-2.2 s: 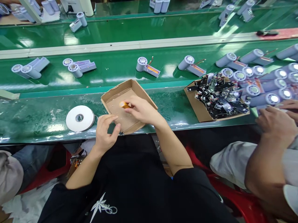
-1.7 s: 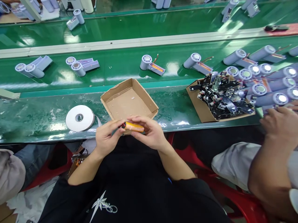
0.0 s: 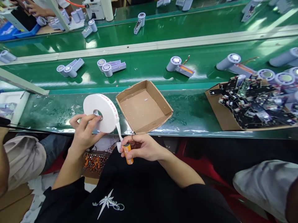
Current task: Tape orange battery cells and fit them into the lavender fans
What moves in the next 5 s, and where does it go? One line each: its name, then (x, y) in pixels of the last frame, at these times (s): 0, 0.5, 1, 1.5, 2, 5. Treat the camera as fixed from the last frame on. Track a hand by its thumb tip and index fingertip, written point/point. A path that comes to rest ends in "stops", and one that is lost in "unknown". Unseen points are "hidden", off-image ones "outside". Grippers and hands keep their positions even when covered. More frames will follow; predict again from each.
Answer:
orange battery cell with wire lead: (129, 154) (141, 140) (139, 124) (155, 119) (203, 102) hidden
roll of white foam tape: (100, 113) (84, 112) (113, 118) (122, 121) (97, 119) (97, 119)
shallow cardboard tray: (144, 107) (144, 107) (144, 107) (144, 107) (144, 107) (144, 115)
left hand: (104, 128)/(100, 118) (89, 126)/(89, 118) (109, 129)/(120, 124) (137, 133)/(130, 124) (108, 92)/(109, 90) (80, 111)/(73, 102)
right hand: (126, 160)/(121, 147) (135, 145)/(131, 132) (133, 130)/(132, 116) (151, 120)/(160, 110) (203, 100)/(213, 93) (172, 118)/(169, 114)

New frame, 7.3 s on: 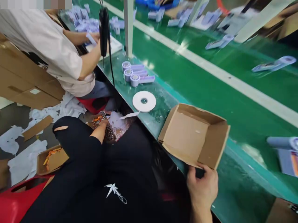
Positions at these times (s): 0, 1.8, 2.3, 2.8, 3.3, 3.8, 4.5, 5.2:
shallow cardboard tray: (195, 136) (120, 114) (106, 126) (95, 129) (84, 132) stops
handful of orange battery cells: hidden hidden hidden hidden hidden (110, 125) (106, 124) (86, 132)
right hand: (189, 162)/(195, 164) (120, 121)/(123, 120) (112, 132)/(112, 132) (102, 124)/(100, 120) (108, 129)/(106, 125) (109, 126)/(107, 125) (102, 124)/(102, 123) (86, 129)/(85, 128)

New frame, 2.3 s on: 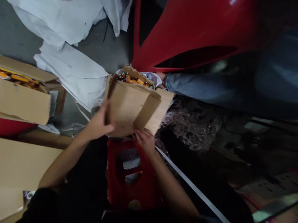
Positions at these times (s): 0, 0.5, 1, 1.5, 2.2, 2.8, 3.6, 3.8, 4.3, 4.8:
shallow cardboard tray: (133, 110) (106, 95) (78, 79) stops
handful of orange battery cells: hidden hidden hidden (134, 101) (133, 100) (80, 80) (80, 80) (80, 80) hidden hidden
right hand: (137, 132)/(136, 129) (124, 89)/(125, 77) (129, 109)/(128, 97) (134, 105)/(130, 97) (128, 98)/(128, 96) (87, 84)/(84, 75) (136, 94)/(135, 85) (130, 94)/(131, 82) (106, 87)/(106, 81) (134, 95)/(136, 88)

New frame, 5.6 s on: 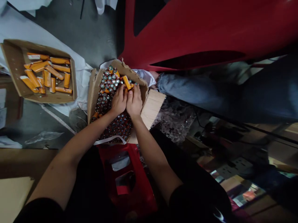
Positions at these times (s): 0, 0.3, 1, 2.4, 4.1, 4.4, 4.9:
handful of orange battery cells: (128, 89) (129, 86) (128, 91) (126, 99) (24, 72) hidden hidden
left hand: (128, 92)/(126, 84) (131, 89)/(129, 83) (127, 83)/(127, 81) (126, 107)/(126, 95) unknown
right hand: (132, 92)/(134, 85) (129, 87)/(135, 84) (130, 83)/(130, 85) (130, 97)/(131, 93) (20, 80)/(28, 67) (95, 96)/(91, 87) (133, 106)/(130, 100)

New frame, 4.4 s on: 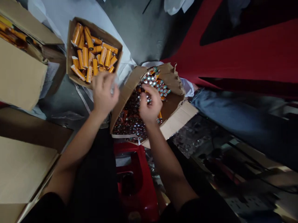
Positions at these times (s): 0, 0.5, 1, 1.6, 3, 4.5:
left hand: (119, 86)/(118, 74) (147, 113)/(151, 111) (144, 109)/(146, 104) (144, 116)/(148, 105) (147, 121)/(145, 111) (124, 84)/(128, 78)
right hand: (138, 90)/(134, 80) (163, 110)/(160, 103) (148, 110)/(147, 106) (147, 124)/(148, 108) (151, 118)/(148, 112) (158, 106)/(152, 103)

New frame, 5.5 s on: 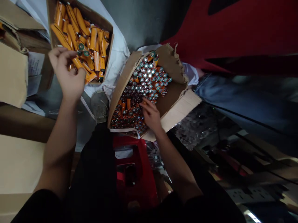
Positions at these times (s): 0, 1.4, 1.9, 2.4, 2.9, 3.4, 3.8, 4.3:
handful of orange battery cells: hidden (148, 109) (148, 110) (123, 78) hidden hidden hidden hidden
left hand: (86, 66)/(80, 56) (148, 112)/(149, 103) (150, 104)/(152, 109) (104, 76)/(121, 76) (79, 44)/(66, 25) (130, 115)/(136, 107) (131, 114)/(135, 111) (130, 116)/(134, 113)
right hand: (141, 111)/(137, 105) (155, 106)/(148, 102) (153, 110)/(149, 106) (122, 93)/(118, 89) (121, 77)/(116, 69) (129, 120)/(132, 109) (131, 121)/(132, 110) (133, 121)/(134, 110)

